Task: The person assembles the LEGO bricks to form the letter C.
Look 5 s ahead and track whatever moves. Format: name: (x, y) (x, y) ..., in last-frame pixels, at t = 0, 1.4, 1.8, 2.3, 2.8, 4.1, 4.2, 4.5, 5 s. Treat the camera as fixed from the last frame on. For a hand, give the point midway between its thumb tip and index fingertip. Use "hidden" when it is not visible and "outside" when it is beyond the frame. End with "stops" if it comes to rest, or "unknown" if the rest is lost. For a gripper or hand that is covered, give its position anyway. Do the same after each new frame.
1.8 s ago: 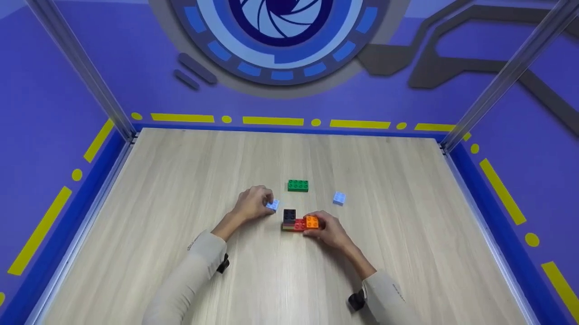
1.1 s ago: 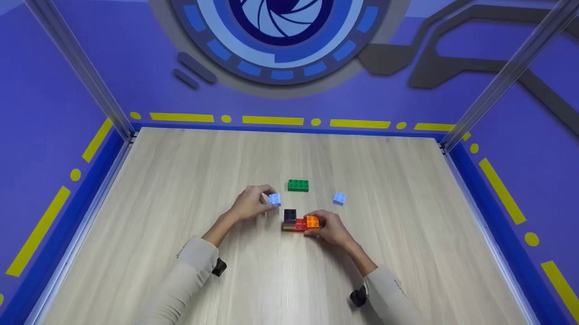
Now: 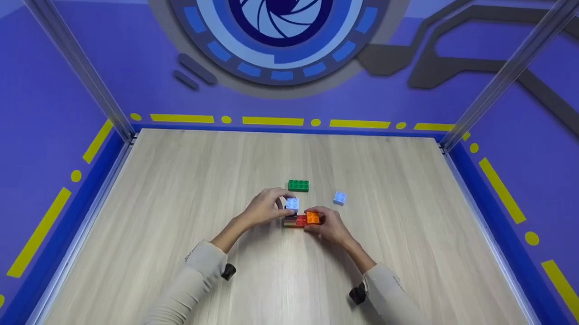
left hand: (298, 209) (296, 213) (296, 214) (297, 215) (300, 212) (298, 218) stops

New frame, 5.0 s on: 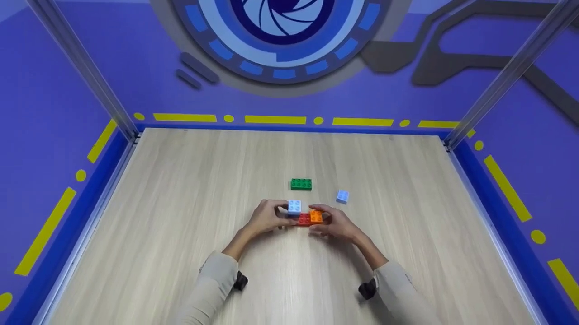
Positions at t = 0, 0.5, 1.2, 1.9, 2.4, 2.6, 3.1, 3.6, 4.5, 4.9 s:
green rectangular brick: (301, 183) (301, 183) (301, 183) (304, 187) (307, 190) (308, 190) (312, 188) (315, 188) (308, 196) (304, 198)
right hand: (314, 220) (323, 202) (310, 182) (309, 192) (312, 196) (312, 195) (315, 192) (319, 193) (311, 201) (308, 203)

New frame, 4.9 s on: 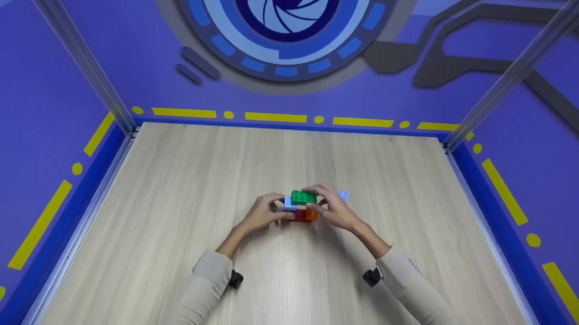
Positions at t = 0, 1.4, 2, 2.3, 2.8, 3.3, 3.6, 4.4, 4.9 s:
light blue square brick: (343, 195) (343, 195) (343, 195) (343, 196) (345, 197) (343, 202) (337, 199) (324, 201) (321, 205)
left hand: (296, 210) (296, 211) (296, 212) (296, 212) (296, 212) (296, 205) (304, 201) stops
right hand: (307, 202) (307, 204) (341, 191) (345, 194) (346, 200) (344, 205) (338, 203) (324, 206) (321, 208)

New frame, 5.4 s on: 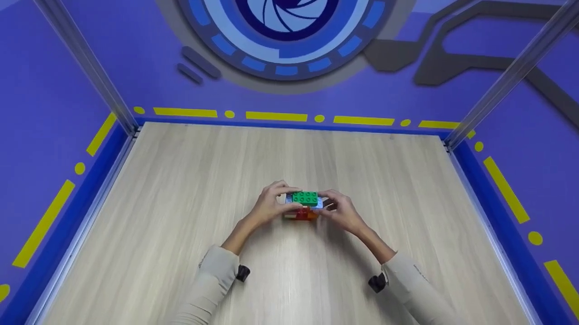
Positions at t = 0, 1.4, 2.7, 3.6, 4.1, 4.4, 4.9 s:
green rectangular brick: (305, 198) (305, 198) (304, 198) (303, 186) (300, 188) stops
left hand: (305, 202) (305, 203) (294, 204) (293, 195) (291, 199) (291, 206) (289, 211)
right hand: (319, 207) (319, 206) (317, 219) (314, 219) (311, 223) stops

